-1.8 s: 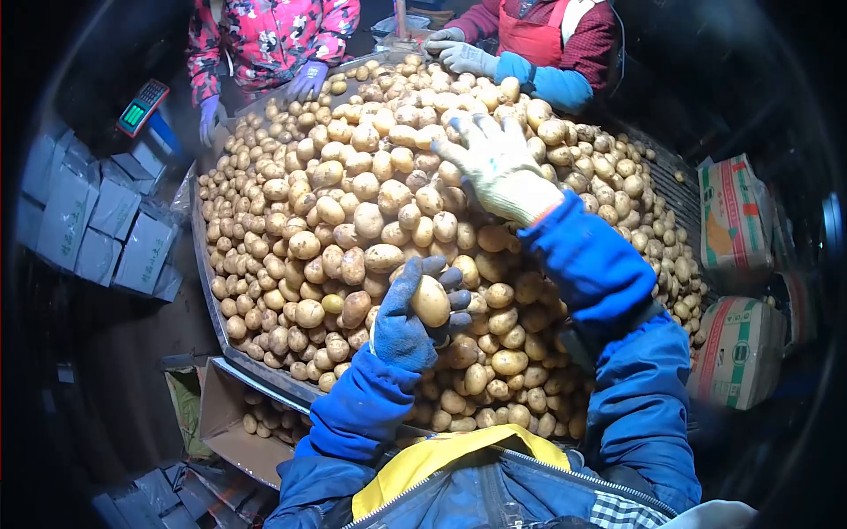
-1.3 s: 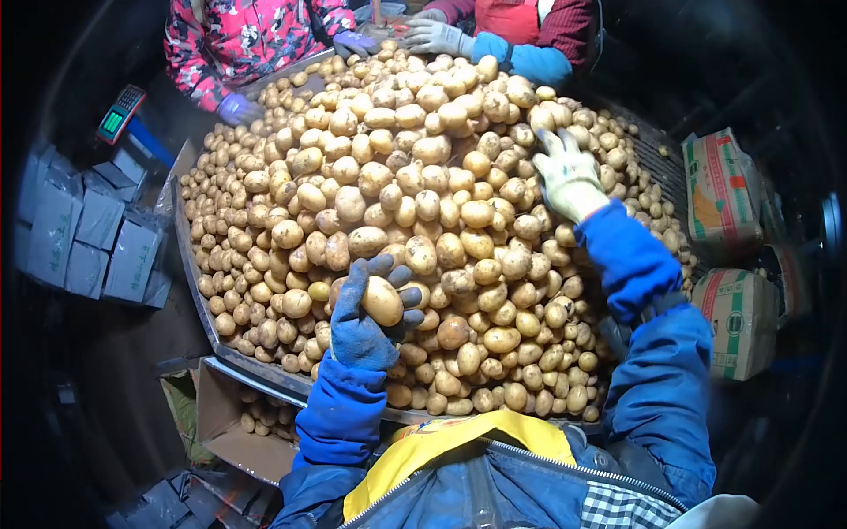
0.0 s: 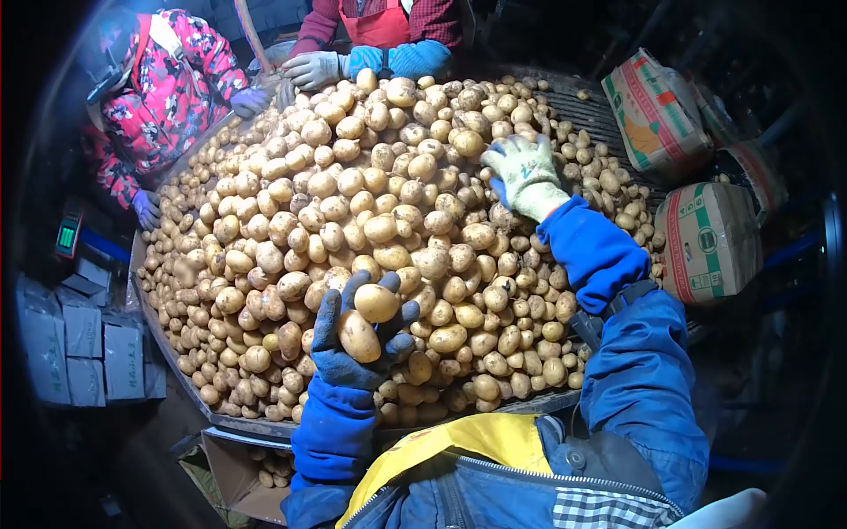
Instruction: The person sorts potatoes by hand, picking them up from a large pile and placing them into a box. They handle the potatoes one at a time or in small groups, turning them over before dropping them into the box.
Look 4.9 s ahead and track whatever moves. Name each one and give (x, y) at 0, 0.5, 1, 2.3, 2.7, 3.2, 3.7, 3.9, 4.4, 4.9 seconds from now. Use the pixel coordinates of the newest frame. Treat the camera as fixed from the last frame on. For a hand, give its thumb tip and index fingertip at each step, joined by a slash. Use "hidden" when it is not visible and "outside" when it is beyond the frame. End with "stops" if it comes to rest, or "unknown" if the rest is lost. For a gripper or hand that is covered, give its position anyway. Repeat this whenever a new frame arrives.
smooth oval yellow potato: (359, 336) (381, 328) (358, 332) hidden hidden hidden hidden hidden hidden hidden
round pale yellow potato: (377, 303) (401, 301) (377, 304) hidden hidden hidden hidden hidden hidden hidden
oval tan potato: hidden hidden hidden hidden hidden hidden (477, 249) (429, 267) (387, 296) (368, 310)
left hand: (320, 295)/(361, 269) (345, 288)/(388, 264) (321, 295)/(361, 269) (246, 439)/(234, 428) (369, 341)/(344, 309) (370, 333)/(349, 303) (403, 329)/(395, 301) (404, 289)/(436, 274) (385, 284)/(394, 267) (357, 295)/(376, 274)
right hand: (497, 178)/(489, 159) (542, 112)/(546, 110) (492, 120)/(486, 94) (363, 330)/(329, 307) (469, 217)/(464, 188) (507, 224)/(501, 198) (482, 268)/(478, 232) (441, 299)/(437, 246) (523, 222)/(514, 188) (567, 185)/(551, 165)

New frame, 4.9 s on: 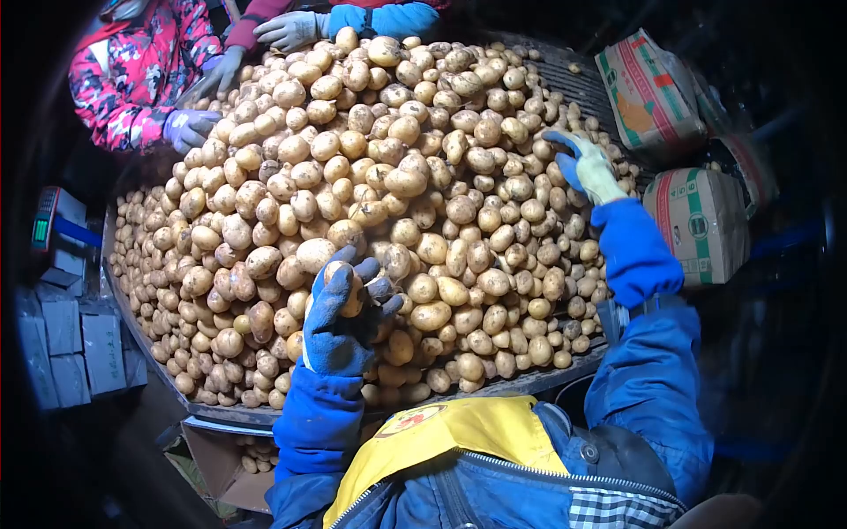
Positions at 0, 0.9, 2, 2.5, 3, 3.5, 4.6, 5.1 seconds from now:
oval tan potato: (344, 288) (315, 295) (309, 310) (239, 396) hidden hidden hidden hidden
dirt-stained potato: hidden (356, 300) (346, 324) (279, 403) hidden hidden hidden hidden
round pale yellow potato: hidden hidden (444, 145) (258, 364) hidden hidden hidden hidden
round speckled potato: hidden hidden hidden hidden hidden hidden (227, 275) (232, 318)
left hand: (331, 273)/(353, 247) (279, 276)/(337, 244) (269, 292)/(332, 259) (216, 384)/(242, 343) (243, 480)/(245, 465) (269, 337)/(232, 313) (239, 278)/(214, 255) (191, 306)/(210, 281)
right hand: (559, 157)/(544, 135) (443, 209)/(428, 194) (435, 163)/(440, 127) (360, 300)/(338, 264) (345, 282)/(304, 271) (428, 214)/(406, 197) (377, 138)/(364, 112) (357, 176)/(344, 145)

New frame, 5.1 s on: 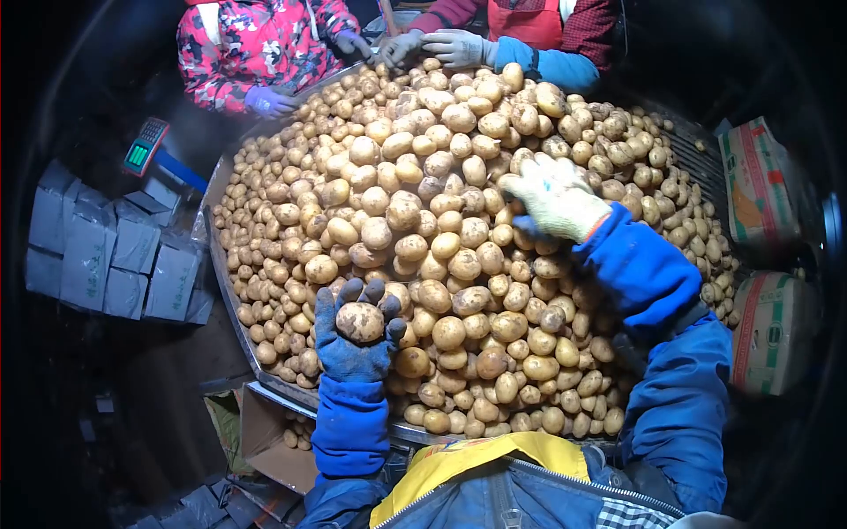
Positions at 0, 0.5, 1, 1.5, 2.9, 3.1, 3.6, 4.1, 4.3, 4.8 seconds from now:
round speckled potato: (360, 321) (366, 354) (389, 361) (418, 373) hidden (349, 452) hidden hidden hidden hidden
oval tan potato: hidden hidden hidden hidden (357, 432) (329, 431) (295, 440) hidden hidden hidden
oval yellow potato: hidden hidden hidden hidden hidden (358, 417) (308, 426) hidden hidden hidden
golden yellow potato: hidden hidden hidden hidden hidden hidden hidden (487, 334) (515, 334) (444, 337)
left hand: (317, 296)/(350, 281) (335, 320)/(369, 310) (357, 325)/(391, 314) (397, 342)/(428, 318) (331, 402)/(372, 375) (300, 433)/(329, 409) (289, 447)/(305, 435) (363, 391)/(338, 346) (322, 345)/(298, 327) (302, 356)/(318, 333)
right hand: (515, 221)/(509, 188) (492, 247)/(479, 214) (479, 257)/(459, 223) (492, 257)/(474, 227) (376, 439)/(346, 403) (393, 413)/(365, 392) (422, 378)/(394, 370) (498, 321)/(466, 300) (520, 322)/(492, 301) (442, 340)/(425, 307)

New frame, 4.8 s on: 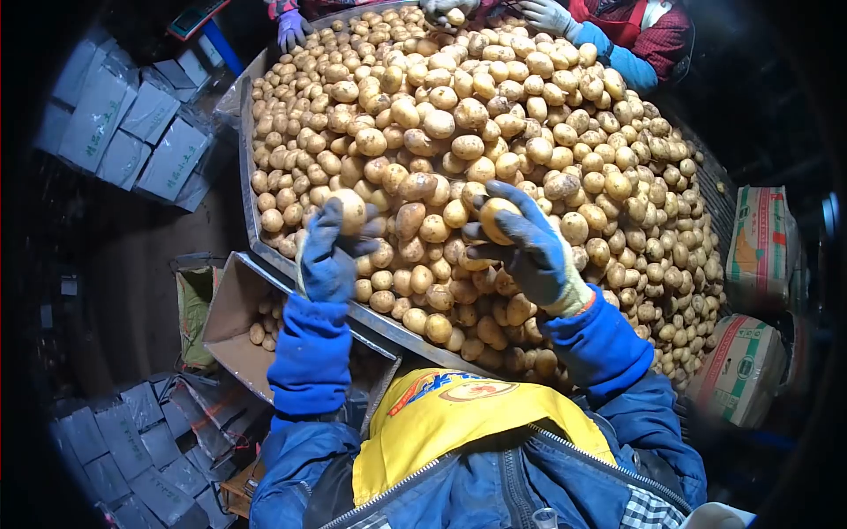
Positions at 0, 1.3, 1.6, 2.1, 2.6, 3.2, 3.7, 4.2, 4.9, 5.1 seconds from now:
brownish yellow potato: hidden hidden hidden hidden (670, 223) (490, 263) (467, 285) (474, 297) (500, 306) (496, 310)
left hand: (334, 209)/(353, 197) (503, 304)/(535, 259) (498, 255)/(529, 216) (512, 268)/(533, 227) (560, 247)/(553, 214) (492, 233)/(498, 222) (472, 256)/(479, 244) (484, 271)/(487, 256) (508, 283)/(508, 266) (506, 286)/(505, 270)
right hand: (502, 217)/(484, 189) (648, 221)/(650, 196) (687, 224)/(698, 204) (588, 225)/(579, 195) (652, 233)/(667, 215) (589, 287)/(597, 264) (655, 279)/(668, 263) (580, 333)/(581, 307) (678, 262)/(674, 247) (700, 265)/(704, 237)

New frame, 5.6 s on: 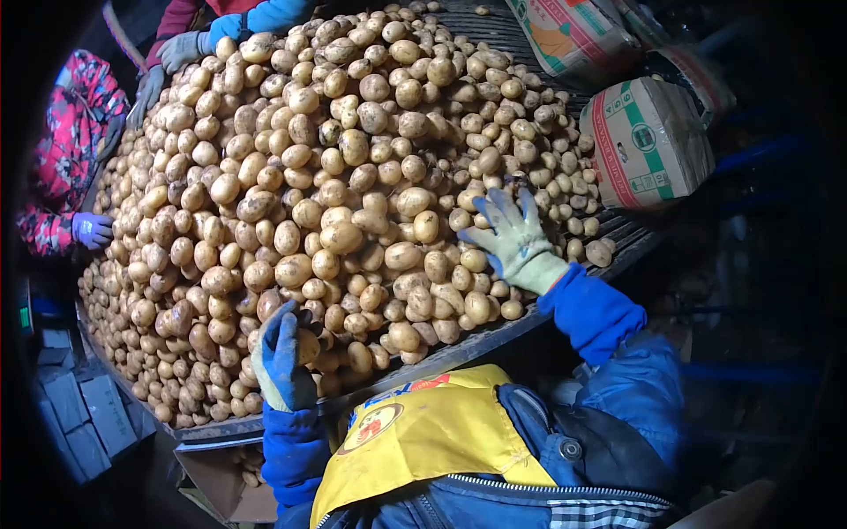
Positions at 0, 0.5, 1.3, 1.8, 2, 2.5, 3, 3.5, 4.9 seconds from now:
brownish yellow potato: (304, 346) (318, 331) (328, 332) (336, 329) (344, 332) (331, 332) (274, 347) (257, 470) hidden
small tan potato: hidden hidden hidden hidden hidden (503, 239) (290, 387) (274, 477) hidden
left hand: (287, 323)/(292, 305) (304, 307)/(309, 291) (319, 306)/(324, 288) (322, 300)/(334, 285) (334, 301)/(347, 287) (305, 301)/(328, 280) (233, 343)/(269, 308) (242, 484)/(241, 474) (305, 283)/(293, 253)
right hand: (485, 249)/(465, 230) (513, 125)/(498, 106) (532, 236)/(535, 214) (505, 240)/(501, 213) (494, 226)/(485, 192) (491, 250)/(489, 200) (289, 394)/(243, 326) (327, 272)/(302, 241) (467, 233)/(473, 199)

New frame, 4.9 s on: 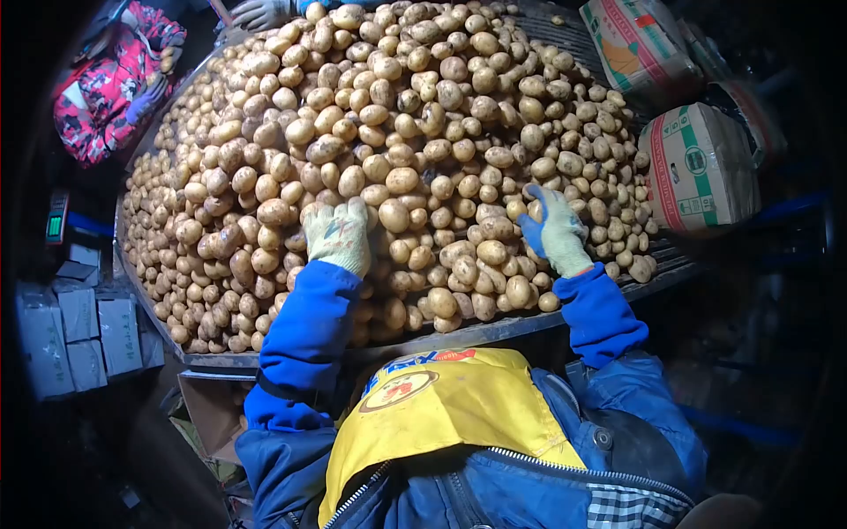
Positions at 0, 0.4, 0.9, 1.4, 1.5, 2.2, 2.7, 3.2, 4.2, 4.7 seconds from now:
oval pale potato: hidden (337, 240) (239, 397) hidden hidden hidden hidden hidden hidden hidden
oval yellow potato: (533, 212) (380, 248) (264, 408) hidden hidden hidden hidden hidden hidden hidden
smooth round potato: hidden hidden hidden (400, 207) (373, 259) (322, 302) (351, 308) hidden hidden hidden
left hand: (359, 230)/(354, 201) (307, 242)/(343, 221) (233, 397)/(242, 386) (303, 278)/(330, 251) (333, 248)/(368, 232) (297, 271)/(324, 267) (332, 268)/(363, 278) (431, 293)/(440, 268) (451, 272)/(452, 236) (468, 271)/(467, 246)
right hand: (520, 217)/(531, 187) (404, 233)/(410, 178) (398, 234)/(378, 225) (399, 232)/(401, 184) (411, 257)/(407, 205) (541, 156)/(523, 127) (495, 279)/(486, 256) (493, 273)/(496, 247) (513, 278)/(514, 248) (502, 229)/(488, 213)

